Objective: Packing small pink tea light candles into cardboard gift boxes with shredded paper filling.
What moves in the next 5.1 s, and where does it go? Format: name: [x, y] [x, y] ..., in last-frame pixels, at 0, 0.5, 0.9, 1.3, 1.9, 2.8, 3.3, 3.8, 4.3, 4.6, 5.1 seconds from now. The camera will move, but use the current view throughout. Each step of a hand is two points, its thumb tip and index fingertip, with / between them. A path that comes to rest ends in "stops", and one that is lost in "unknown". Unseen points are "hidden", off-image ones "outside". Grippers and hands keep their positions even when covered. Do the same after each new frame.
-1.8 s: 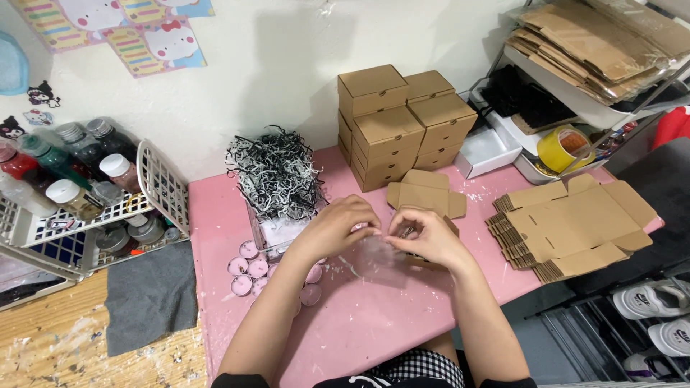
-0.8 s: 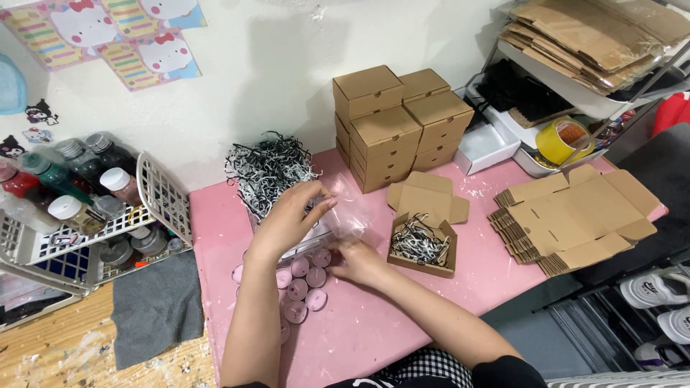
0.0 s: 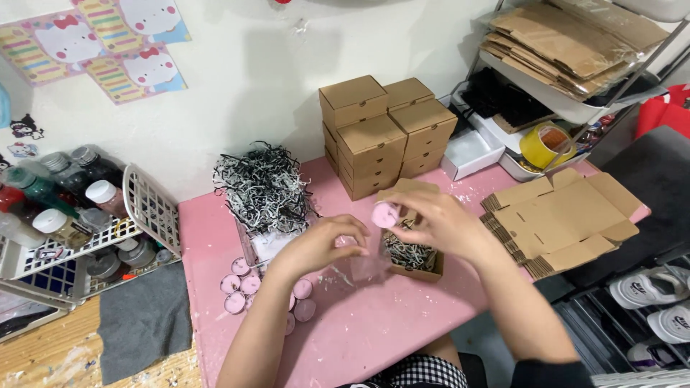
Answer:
brown cardboard gift box: [414, 248] [414, 248] [414, 248] [414, 248] [425, 231] [430, 240] [429, 244] [425, 239] [422, 236] [421, 238] [416, 238]
small clear plastic bag: [368, 265] [384, 281] [398, 243] [414, 240] [415, 243] [422, 246] [422, 246] [422, 246] [422, 246] hidden hidden
pink tea light candle: [385, 214] [386, 272] [400, 240] [426, 243] [428, 246] [435, 241] [435, 241] [435, 241] [435, 241] hidden hidden
left hand: [364, 254]/[362, 246] [375, 261]/[374, 254] [384, 224]/[381, 224] [389, 234]/[382, 222] [391, 253]/[385, 226] [413, 286]/[393, 229] [412, 275]/[376, 218] [409, 268]/[382, 218] [408, 265]/[379, 216] [402, 267]/[392, 225] [399, 258]/[395, 232]
right hand: [392, 229]/[386, 198] [399, 247]/[379, 236] [418, 258]/[412, 247] [437, 237]/[433, 232] [432, 242]/[428, 233] [452, 240]/[442, 240] [451, 241]/[447, 229] [451, 243]/[446, 227] [448, 239]/[443, 224] [439, 246]/[439, 225] [423, 256]/[426, 239]

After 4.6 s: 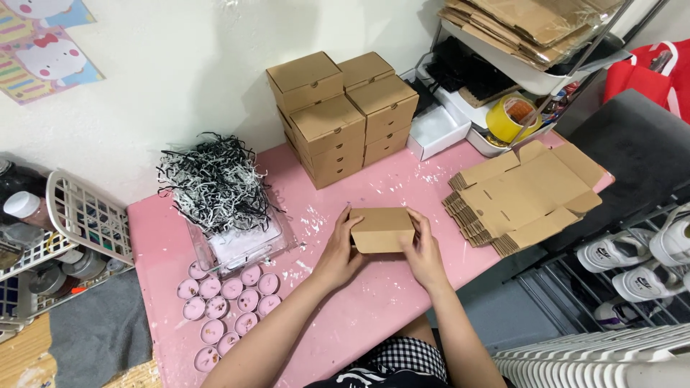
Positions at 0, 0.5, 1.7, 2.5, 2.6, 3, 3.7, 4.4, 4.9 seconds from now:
brown cardboard gift box: [382, 231] [378, 230] [278, 162] [273, 152] [272, 151] [275, 156] stops
brown cardboard gift box: [526, 193] [526, 193] [526, 193] [526, 193] [526, 193] [526, 193] [541, 191] [458, 181] [389, 191]
left hand: [371, 255]/[359, 214] [368, 247]/[362, 220] [277, 196]/[265, 173] [278, 194]/[262, 164] [281, 186]/[265, 162] [370, 208]/[371, 197] [468, 233]/[477, 200] [404, 196]/[389, 145] [371, 214]/[342, 162]
right hand: [407, 232]/[407, 210] [392, 243]/[393, 225] [282, 187]/[275, 176] [277, 171]/[272, 159] [286, 172]/[276, 153] [468, 188]/[470, 178] [473, 203]/[475, 193] [463, 248]/[451, 230] [399, 288]/[390, 262]

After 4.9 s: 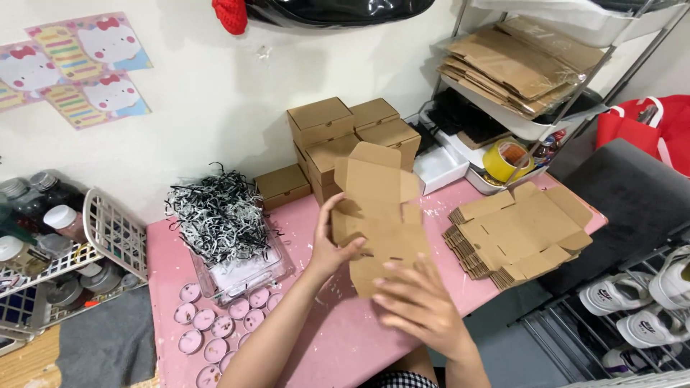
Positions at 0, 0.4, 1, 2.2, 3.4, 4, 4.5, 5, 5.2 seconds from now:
brown cardboard gift box: [379, 221] [373, 238] [375, 260] [382, 243] [375, 251] [363, 255] [363, 261] stops
small clump of black and white shredded paper: hidden hidden hidden hidden hidden hidden hidden [244, 231] [256, 223]
left hand: [367, 244]/[342, 195] [342, 253]/[326, 209] [354, 279]/[347, 221] [361, 270]/[342, 237] [360, 276]/[345, 244] [342, 258]/[328, 239] [223, 265]/[220, 238] [226, 242]/[229, 242] [224, 235]/[228, 237]
right hand: [390, 316]/[381, 288] [413, 267]/[426, 228] [412, 287]/[422, 235] [397, 277]/[416, 240] [404, 280]/[403, 250] [383, 268]/[388, 249] [251, 262]/[242, 235] [247, 229]/[245, 224] [278, 216]/[273, 211]

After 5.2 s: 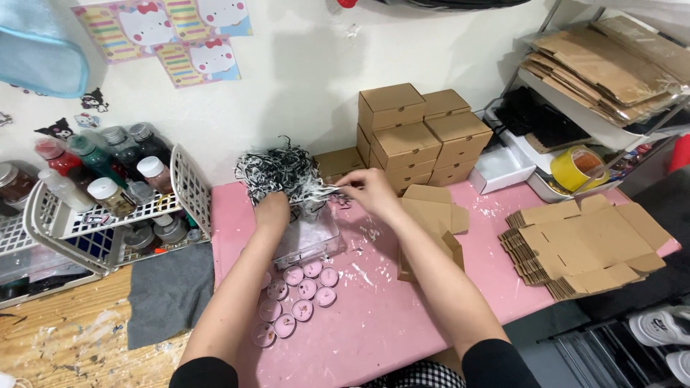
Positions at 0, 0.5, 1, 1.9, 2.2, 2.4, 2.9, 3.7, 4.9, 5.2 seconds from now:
small clump of black and white shredded paper: [321, 194] [409, 198] [397, 187] [459, 228] [466, 248] [458, 252] [442, 261] [447, 258] [440, 256] [440, 256]
left hand: [280, 202]/[282, 205] [279, 211]/[277, 202] [338, 199]/[350, 189] [278, 214]/[289, 194] [266, 203]/[270, 198] [281, 195]/[292, 190] [424, 263]/[427, 240] [425, 264]/[428, 247] [400, 274]/[401, 259] [406, 271]/[404, 248]
right hand: [343, 190]/[338, 185] [442, 187]/[436, 180] [418, 176]/[411, 168] [480, 224]/[472, 216] [479, 239]/[472, 233] [466, 241]/[459, 236] [441, 256]/[437, 250] [469, 250]/[465, 236] [491, 165]/[487, 168] [498, 157]/[494, 158]

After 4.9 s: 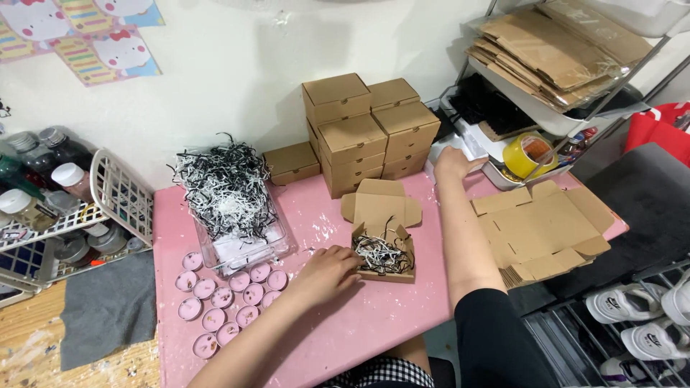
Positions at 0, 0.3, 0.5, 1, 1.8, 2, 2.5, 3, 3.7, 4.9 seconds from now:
small clear plastic bag: hidden [445, 161] [459, 143] [383, 230] [374, 253] [370, 255] [367, 255] [367, 254] [360, 275] [317, 243]
left hand: [358, 280]/[360, 264] [363, 277]/[362, 253] [366, 261]/[357, 218] [369, 238]/[365, 229] [360, 235]/[355, 228] [361, 237]/[354, 228] [372, 241]/[368, 229] [372, 247]/[369, 228] [345, 250]/[337, 242] [314, 230]/[309, 226]
right hand: [452, 159]/[450, 162] [458, 151]/[454, 152] [451, 151]/[457, 144] [418, 218]/[385, 225] [376, 244]/[380, 221] [377, 245]/[379, 238] [391, 238]/[386, 219] [387, 246]/[384, 237] [357, 252]/[354, 245] [297, 307]/[289, 277]

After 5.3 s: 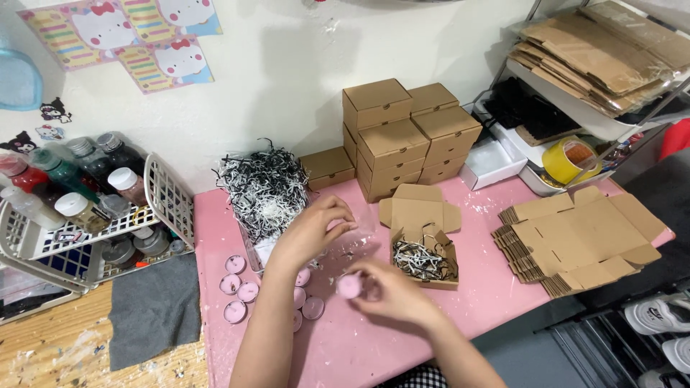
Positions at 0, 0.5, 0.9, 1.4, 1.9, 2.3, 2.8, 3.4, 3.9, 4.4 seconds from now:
small clear plastic bag: [353, 231] [390, 257] [401, 261] [428, 252] [426, 257] [418, 259] [427, 257] stops
pink tea light candle: [348, 286] [397, 233] [400, 241] [426, 256] [434, 257] [424, 261] [430, 260] stops
left hand: [353, 229]/[349, 222] [387, 258]/[390, 250] [389, 243]/[392, 233] [417, 245]/[410, 229] [396, 226]/[390, 220] [408, 276]/[389, 221] [403, 289]/[395, 225] [409, 286]/[401, 231] [413, 282]/[399, 228] [418, 283]/[405, 232]
right hand: [352, 306]/[348, 276] [412, 244]/[392, 219] [415, 248]/[404, 216] [438, 242]/[431, 237] [426, 240]/[421, 238] [414, 252]/[415, 241] [453, 262]/[459, 244] [446, 249]/[448, 235] [464, 258]/[469, 243] [455, 246]/[463, 228]

